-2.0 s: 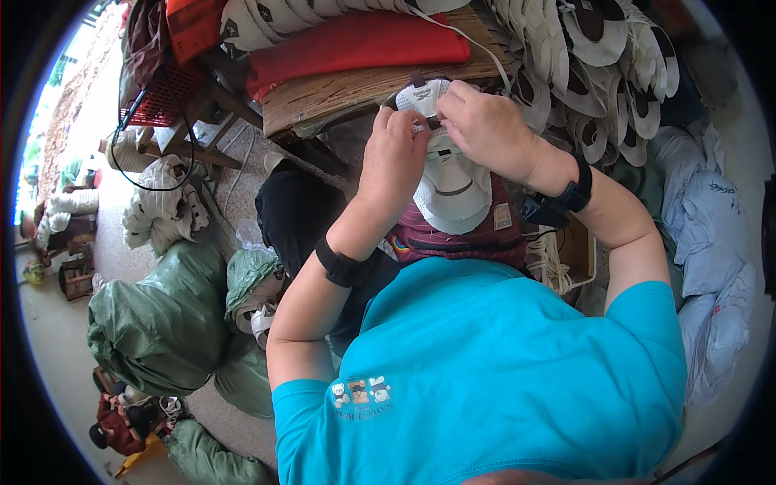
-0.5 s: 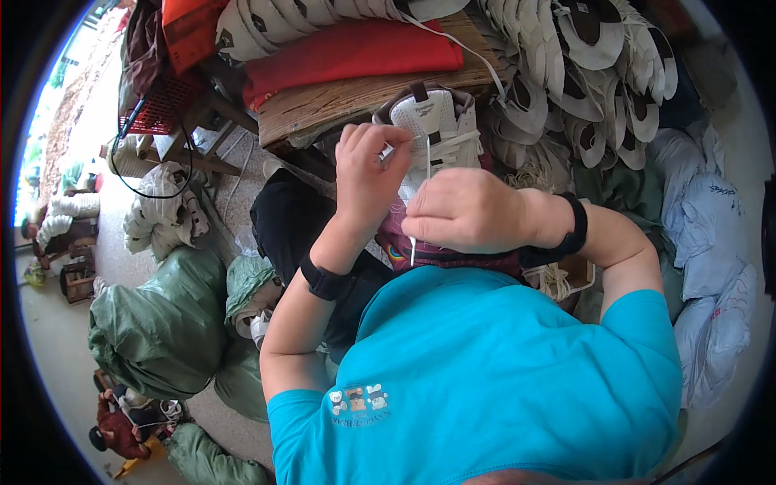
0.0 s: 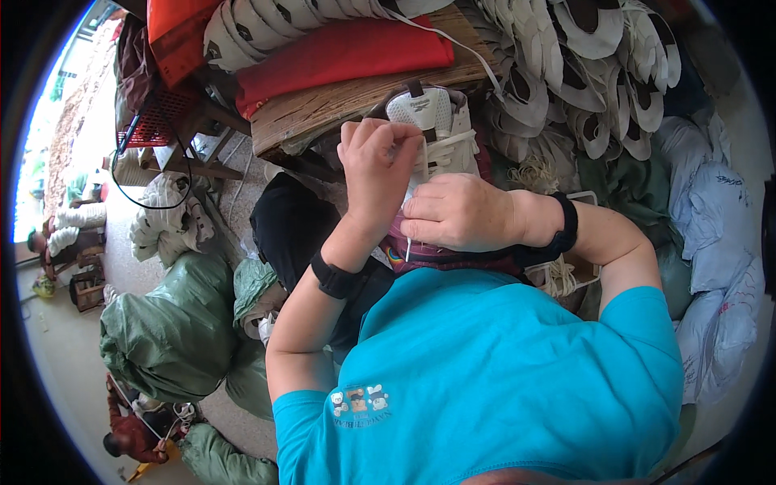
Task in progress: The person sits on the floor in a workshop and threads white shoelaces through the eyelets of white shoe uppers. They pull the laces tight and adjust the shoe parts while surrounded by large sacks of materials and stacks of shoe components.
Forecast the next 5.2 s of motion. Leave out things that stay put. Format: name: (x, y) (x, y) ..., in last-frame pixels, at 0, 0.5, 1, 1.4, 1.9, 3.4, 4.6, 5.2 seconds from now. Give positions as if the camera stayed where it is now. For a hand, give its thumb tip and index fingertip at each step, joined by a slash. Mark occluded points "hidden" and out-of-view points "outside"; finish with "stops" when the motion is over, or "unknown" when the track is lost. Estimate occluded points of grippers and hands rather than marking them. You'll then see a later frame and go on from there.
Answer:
white laced shoe upper: (434, 139) (441, 175) (433, 169) stops
left hand: (411, 142)/(411, 139) (411, 136)/(407, 113) (387, 153)/(386, 139) (392, 144)/(388, 134) (217, 162)/(216, 163) (285, 148)/(271, 149) (393, 147)/(389, 158) (402, 150)/(410, 165)
right hand: (424, 237)/(416, 229) (449, 123)/(449, 112) (499, 71)/(502, 63) (436, 122)/(439, 111) (605, 44)/(609, 44) (584, 57)/(579, 41) (439, 135)/(445, 129) (436, 137)/(444, 123)

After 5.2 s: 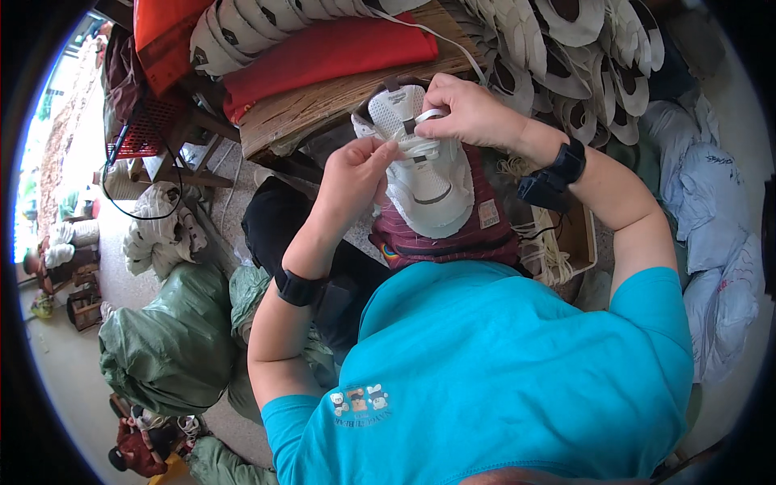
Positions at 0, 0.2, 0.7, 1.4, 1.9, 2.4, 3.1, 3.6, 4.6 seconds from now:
left hand: (391, 143)/(400, 158) (380, 138)/(378, 135) (378, 159)/(382, 147) (347, 173)/(359, 152) (319, 138)/(332, 128) (352, 151)/(366, 144) (184, 203)/(185, 192) (313, 151)/(317, 142) (374, 145)/(364, 140)
right hand: (425, 130)/(432, 116) (427, 117)/(434, 108) (428, 122)/(435, 119) (426, 125)/(435, 117) (441, 112)/(444, 115) (423, 127)/(421, 112) (520, 119)/(516, 116) (548, 104)/(540, 96) (449, 127)/(447, 121)

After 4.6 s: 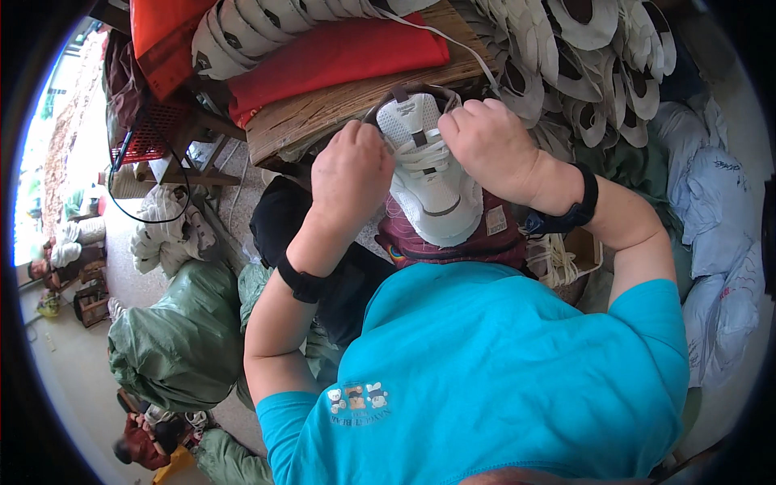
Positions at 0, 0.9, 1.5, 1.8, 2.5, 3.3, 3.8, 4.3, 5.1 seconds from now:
white shoelace: (424, 153) (422, 152) (420, 157) (417, 164) (423, 144) (424, 145) (423, 143) (423, 142) (438, 137)
left hand: (383, 153)/(373, 148) (391, 143)/(387, 140) (409, 74)/(427, 76) (404, 103)/(437, 110) (322, 131)/(326, 111) (373, 141)/(373, 120) (376, 130)/(367, 131) (374, 94)/(372, 97) (394, 107)/(393, 92)
right hand: (459, 136)/(457, 130) (447, 127)/(455, 114) (416, 33)/(408, 46) (403, 80)/(378, 95) (475, 83)/(469, 90) (462, 108)/(459, 102) (453, 114)/(443, 105) (442, 111)/(459, 104) (470, 88)/(450, 98)

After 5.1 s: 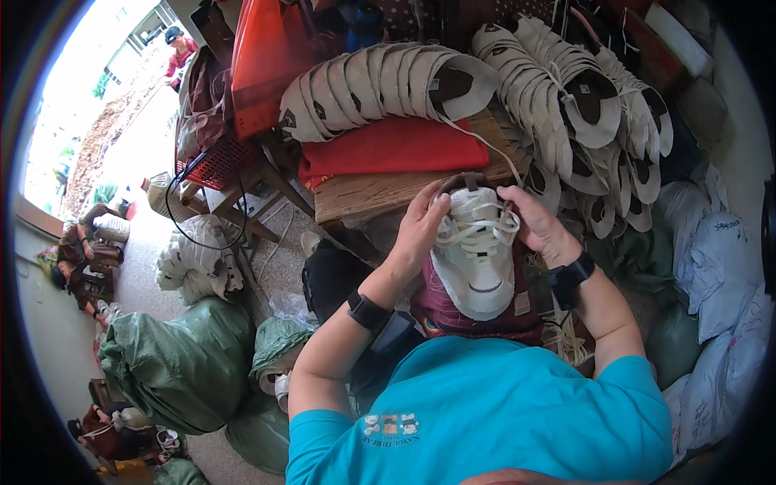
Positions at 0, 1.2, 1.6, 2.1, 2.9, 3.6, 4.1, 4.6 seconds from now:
white laced shoe upper: (474, 245) (526, 152) (387, 153) (376, 144) (381, 142) (326, 49) (327, 43) (326, 52)
white bundling cord: hidden hidden (285, 133) (290, 180) (300, 142) hidden hidden (285, 95)
left hand: (446, 196)/(444, 184) (293, 169)/(298, 166) (299, 146)/(311, 147) (293, 225)/(296, 229) (304, 161)/(320, 152) (289, 223)/(295, 216) (301, 138)/(295, 140) (287, 114)/(296, 111)
right hand: (503, 186)/(487, 194) (614, 192)/(462, 130) (386, 174)/(368, 173) (329, 147)/(334, 161) (338, 184)/(345, 172) (299, 79)/(300, 61) (319, 44)/(320, 42) (330, 44)/(331, 42)

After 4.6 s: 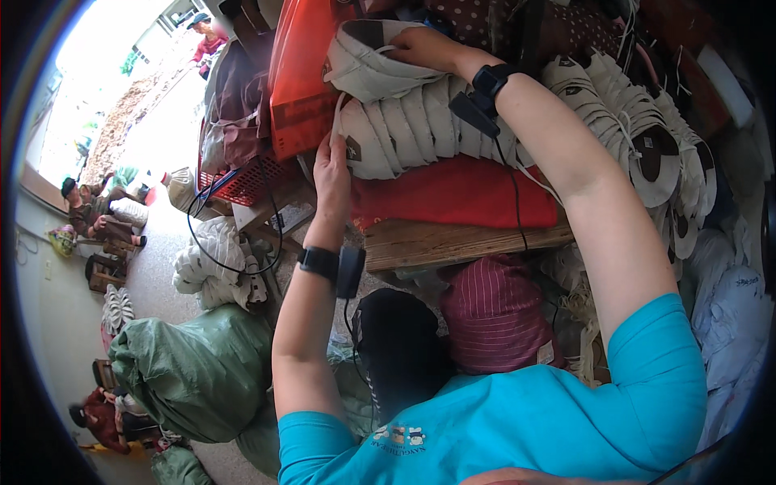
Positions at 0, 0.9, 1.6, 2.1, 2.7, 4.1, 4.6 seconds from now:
white laced shoe upper: (382, 61) (402, 66) (385, 68) stops
white unlaced shoe upper: hidden hidden (302, 392) (299, 393) (383, 359) (497, 252) (506, 268)
white unlaced shoe upper: hidden (299, 411) (315, 410) (292, 417) (304, 340) (429, 338) (357, 312)
white bundling cord: (338, 118) hidden hidden (435, 113) stops
left hand: (335, 134)/(344, 128) (304, 373)/(309, 369) (321, 395)/(322, 402) (278, 417)/(276, 404) (232, 368)/(244, 345) (399, 315)/(413, 304) (433, 291)/(419, 280)
right hand: (390, 54)/(390, 51) (458, 95)/(446, 79) (551, 251)/(545, 255) (530, 270)/(522, 276) (521, 282)/(508, 289) (555, 235)/(521, 224) (543, 252)/(534, 241)

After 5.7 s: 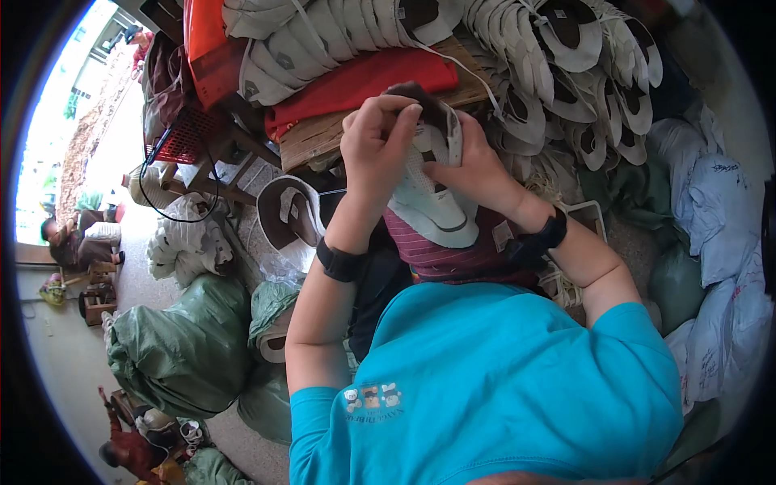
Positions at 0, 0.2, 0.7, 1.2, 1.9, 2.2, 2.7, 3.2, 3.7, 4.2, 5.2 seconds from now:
white unlaced shoe upper: (430, 176) (433, 182) (437, 192) (433, 178) stops
white shoelace: hidden hidden hidden hidden (553, 235) (553, 225) (483, 191) (480, 184) (445, 186) stops
left hand: (417, 117)/(409, 104) (405, 134)/(382, 113) (414, 154)/(395, 134) (421, 172)/(368, 141) (417, 177)/(365, 144) (414, 180)/(375, 133) (453, 224)/(460, 221) (415, 231)/(416, 237) (438, 195)/(436, 187) (433, 201)/(433, 187) (434, 203)/(429, 187)
right hand: (429, 163)/(451, 112) (428, 172)/(452, 119) (434, 161)/(441, 126) (553, 225)/(553, 230) (557, 224)/(559, 227) (556, 211)/(550, 215) (515, 173)/(511, 180) (548, 133)/(547, 126) (457, 185)/(454, 183) (450, 185)/(454, 180) (451, 178)/(452, 177)

